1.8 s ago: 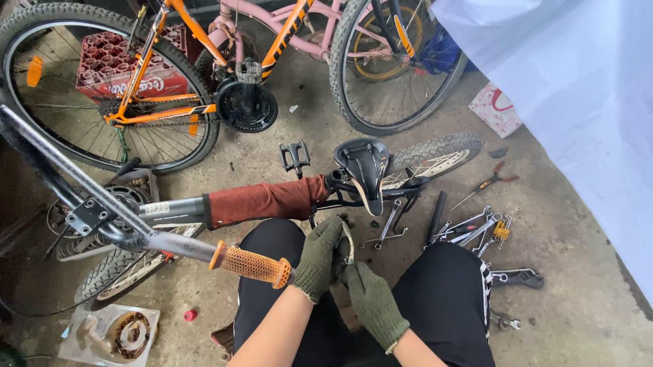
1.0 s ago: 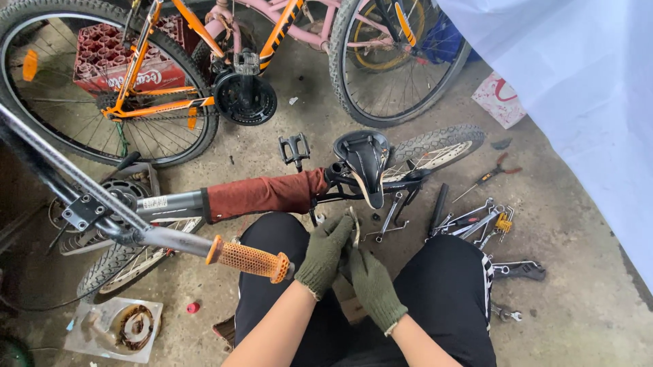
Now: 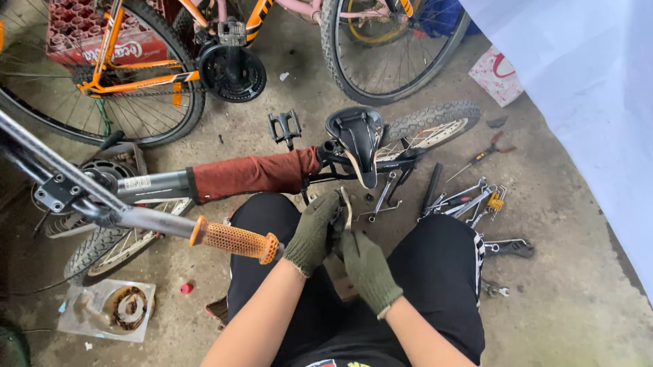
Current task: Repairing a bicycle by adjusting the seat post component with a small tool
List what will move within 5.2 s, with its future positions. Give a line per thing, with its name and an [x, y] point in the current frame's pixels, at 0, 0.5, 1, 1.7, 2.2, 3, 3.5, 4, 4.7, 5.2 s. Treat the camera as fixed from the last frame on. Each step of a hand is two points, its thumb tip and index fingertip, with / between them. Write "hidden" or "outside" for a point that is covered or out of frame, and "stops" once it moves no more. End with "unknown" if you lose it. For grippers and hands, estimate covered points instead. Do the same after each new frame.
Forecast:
old toothbrush: [349, 213] [342, 226] [348, 214] [345, 218] [340, 229] [347, 217] [343, 226] [348, 222] [332, 242] [343, 230]
metal seat clamp: [338, 210] [333, 210] [338, 213] [337, 215] [330, 213] [334, 213] [331, 211] [319, 188] [320, 172] [328, 183]
left hand: [333, 198]/[343, 202] [327, 198]/[345, 200] [334, 200]/[346, 206] [331, 200]/[348, 202] [325, 199]/[343, 201] [325, 202]/[337, 195] [326, 195]/[346, 200] [312, 181]/[324, 175] [314, 154]/[325, 153] [318, 159]/[330, 162]
right hand: [345, 243]/[344, 243] [342, 257]/[340, 251] [346, 245]/[346, 241] [343, 249]/[340, 256] [340, 254]/[340, 263] [346, 245]/[346, 249] [341, 255]/[340, 255] [352, 246]/[351, 241] [345, 244]/[340, 238] [329, 213]/[339, 192]

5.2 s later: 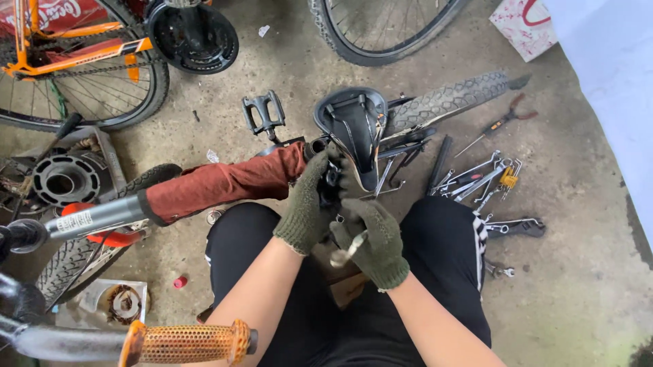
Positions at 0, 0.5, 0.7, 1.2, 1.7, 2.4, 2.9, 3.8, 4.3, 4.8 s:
old toothbrush: [353, 247] [346, 213] [357, 198] [378, 137] [381, 136] [426, 180] [436, 247] [448, 254] [403, 247] [401, 271]
black bicycle saddle: [354, 128] [354, 128] [354, 128] [359, 144] [367, 145] [397, 199] [398, 265] [378, 294] [390, 296] [390, 296]
metal seat clamp: [332, 178] [333, 187] [330, 189] hidden hidden hidden hidden [338, 246] [353, 255] [377, 274]
left hand: [319, 150]/[334, 152] [324, 162]/[340, 169] [323, 166]/[319, 170] [357, 185]/[353, 161] [367, 176]/[362, 153] [369, 251]/[369, 221] [354, 266]/[344, 227] [333, 251]/[332, 224] [343, 236]/[349, 210] [376, 266]/[375, 229]
right hand: [335, 223]/[347, 201] [335, 211]/[348, 200] [347, 208]/[356, 200] [375, 159]/[381, 147] [380, 157]/[381, 160] [417, 208]/[416, 206] [428, 278]/[415, 275] [424, 294]/[416, 277] [378, 278]/[373, 264] [371, 305]/[372, 260]

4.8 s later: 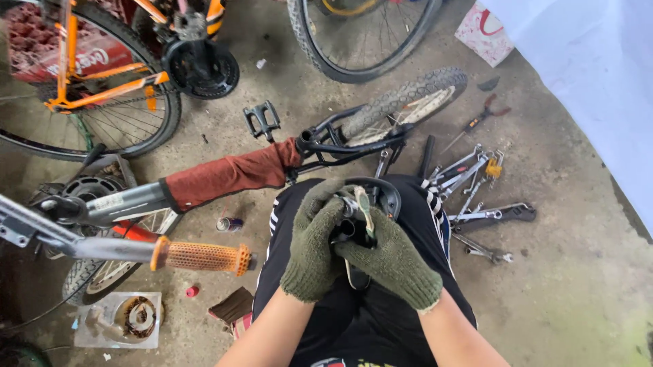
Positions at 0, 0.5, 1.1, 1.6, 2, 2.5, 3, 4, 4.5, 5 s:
old toothbrush: [366, 214] [368, 230] [357, 231] [355, 225] [350, 229] [353, 227] [352, 227] [355, 230] [355, 233] [356, 238]
left hand: [342, 206]/[341, 182] [340, 222]/[328, 194] [334, 233]/[332, 203] [336, 234]/[328, 188] [343, 229]/[330, 188] [341, 232]/[334, 192] [342, 232]/[335, 193] [347, 238]/[331, 201] [348, 237]/[335, 205] [341, 248]/[342, 202]
right hand: [342, 241]/[344, 211] [372, 234]/[368, 206] [373, 237]/[358, 210] [359, 239]/[350, 211] [359, 232]/[348, 201] [364, 239]/[353, 212] [372, 234]/[351, 209] [371, 239]/[351, 213] [370, 237]/[351, 211] [378, 239]/[352, 213]

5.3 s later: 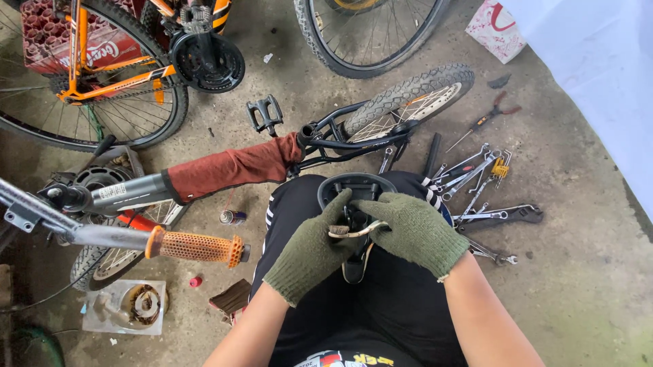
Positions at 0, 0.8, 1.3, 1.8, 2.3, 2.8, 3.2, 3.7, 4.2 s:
old toothbrush: [357, 232] [357, 240] [384, 204] [401, 183] [389, 186] [375, 202] [383, 202] [379, 206] [380, 209]
left hand: [346, 248]/[346, 194] [353, 240]/[359, 201] [359, 239]/[358, 208] [358, 237]/[359, 207] [360, 235]/[359, 205] [361, 238]/[355, 207] [358, 238]/[354, 207] [358, 238]/[358, 203] [355, 234]/[357, 195]
right hand: [378, 231]/[360, 205] [373, 234]/[365, 204] [377, 212]/[372, 190] [382, 205]/[387, 180] [370, 207]/[387, 183] [366, 216]/[376, 200] [368, 212]/[385, 200] [363, 222]/[377, 208] [373, 225]/[380, 209]

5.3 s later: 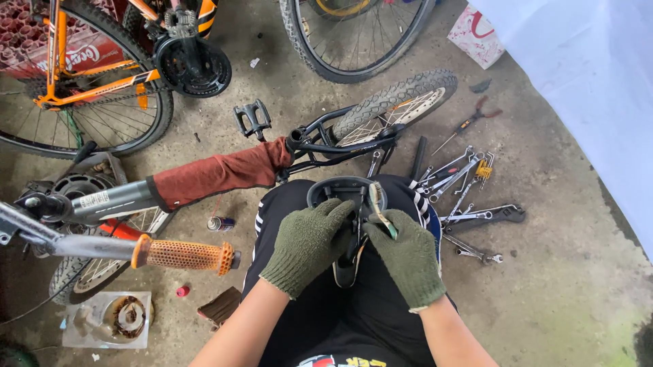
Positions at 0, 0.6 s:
left hand: [346, 239]/[354, 201] [342, 238]/[351, 214]
right hand: [365, 231]/[375, 219] [367, 226]/[367, 205]

